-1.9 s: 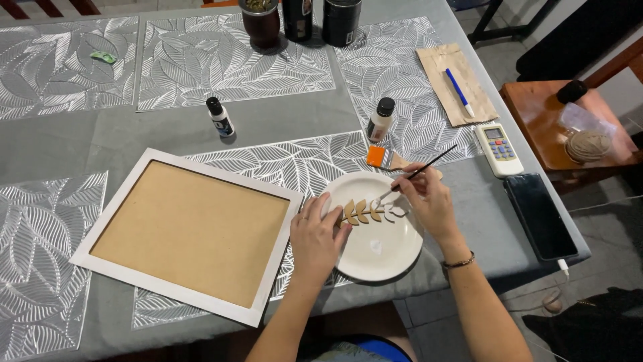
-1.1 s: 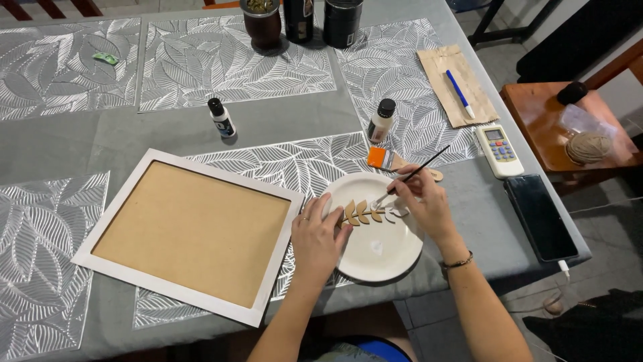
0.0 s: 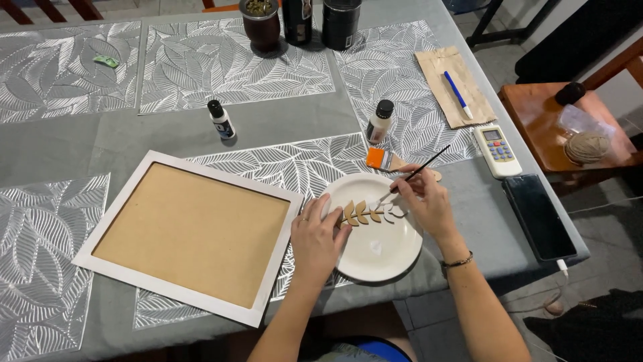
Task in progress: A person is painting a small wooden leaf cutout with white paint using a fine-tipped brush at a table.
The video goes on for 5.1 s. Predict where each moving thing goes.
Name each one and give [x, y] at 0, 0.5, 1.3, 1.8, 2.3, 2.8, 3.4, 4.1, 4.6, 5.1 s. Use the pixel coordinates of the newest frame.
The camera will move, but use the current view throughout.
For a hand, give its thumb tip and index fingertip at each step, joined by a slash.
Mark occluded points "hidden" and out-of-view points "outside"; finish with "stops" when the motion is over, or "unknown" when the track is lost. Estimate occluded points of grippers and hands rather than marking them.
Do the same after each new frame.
thin black fine-tipped paintbrush: [414, 174] [403, 172] [399, 172] [411, 169] [408, 170] [404, 171] [411, 170] [422, 189] [416, 189] [412, 195]
right hand: [399, 181]/[402, 172] [392, 184]/[387, 169] [385, 186]/[382, 170] [398, 179]/[396, 164] [395, 180]/[393, 165] [390, 182]/[387, 169] [396, 178]/[397, 171] [406, 196]/[411, 193] [401, 196]/[404, 194] [395, 201]/[401, 199]

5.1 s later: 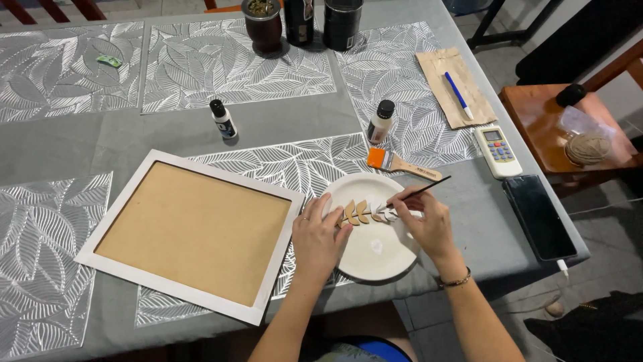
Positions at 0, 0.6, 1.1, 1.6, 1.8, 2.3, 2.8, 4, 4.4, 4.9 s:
thin black fine-tipped paintbrush: [413, 194] [414, 208] [414, 206] [411, 206] [408, 207] [412, 205] [409, 207] [405, 198] [424, 197] [423, 185]
right hand: [396, 200]/[401, 198] [397, 211]/[404, 213] [395, 208]/[400, 210] [392, 208]/[395, 208] [392, 212]/[395, 210] [394, 209]/[398, 207] [392, 207]/[395, 206] [388, 201]/[392, 197] [409, 199]/[414, 195] [405, 194]/[411, 175]

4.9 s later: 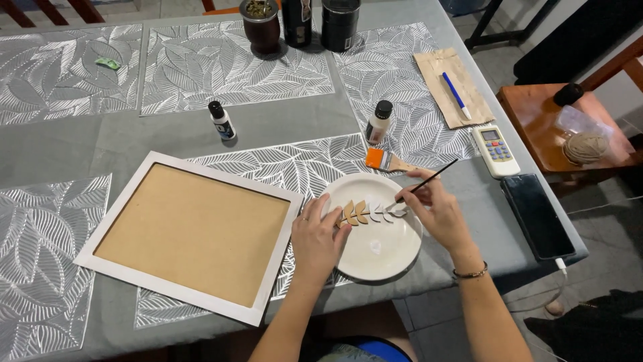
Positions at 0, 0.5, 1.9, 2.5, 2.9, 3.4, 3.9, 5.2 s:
thin black fine-tipped paintbrush: [421, 185] [428, 179] [425, 214] [430, 212] [423, 198] [439, 199] [425, 186] [412, 168]
right hand: [403, 194]/[408, 175] [412, 185]/[416, 168] [407, 213]/[419, 215] [412, 209]/[421, 211] [404, 201]/[413, 201] [420, 200]/[430, 201] [406, 191]/[411, 183] [398, 177]/[403, 165]

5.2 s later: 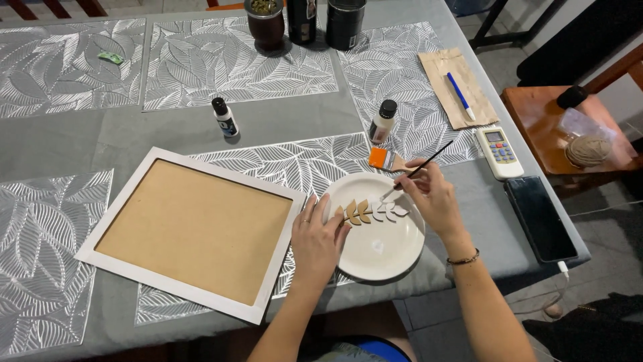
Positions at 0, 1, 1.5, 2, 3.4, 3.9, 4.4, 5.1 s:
thin black fine-tipped paintbrush: [417, 169] [418, 214] [420, 206] [404, 213] [395, 213] [403, 213] [404, 187] [391, 177]
right hand: [403, 178]/[408, 166] [401, 222]/[408, 214] [402, 213]/[408, 206] [384, 212]/[392, 212] [376, 215]/[385, 215] [385, 213]/[395, 216] [385, 197]/[391, 181] [376, 192]/[381, 175]

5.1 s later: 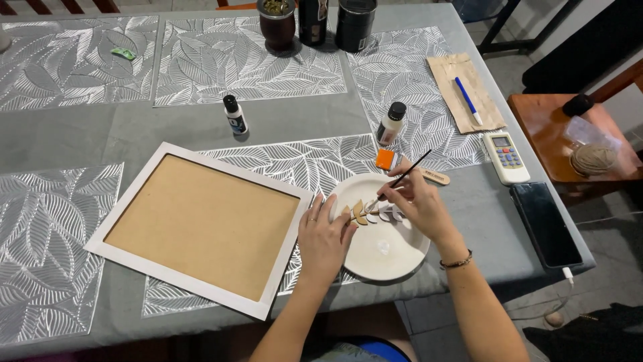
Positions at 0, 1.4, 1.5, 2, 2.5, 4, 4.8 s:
right hand: [384, 193]/[389, 176] [387, 184]/[394, 173] [384, 191]/[390, 179] [385, 188]/[392, 176] [390, 181]/[395, 168] [389, 195]/[400, 188] [390, 197]/[399, 191]

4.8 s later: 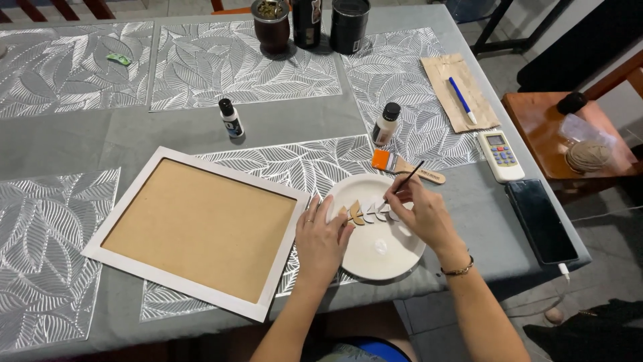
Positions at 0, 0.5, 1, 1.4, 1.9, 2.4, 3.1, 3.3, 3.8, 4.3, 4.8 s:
thin black fine-tipped paintbrush: [401, 186] [378, 188] [374, 190] [364, 194] [387, 185] [396, 187] [395, 189] [392, 189] [393, 194] [393, 200] [400, 197]
right hand: [386, 197]/[395, 191] [373, 203]/[373, 194] [372, 204]/[375, 198] [368, 203]/[366, 197] [380, 198]/[381, 188] [385, 201]/[386, 192] [382, 199]/[384, 196] [378, 201]/[382, 196] [378, 203]/[382, 200] [376, 208]/[383, 205] [384, 205]/[392, 204]

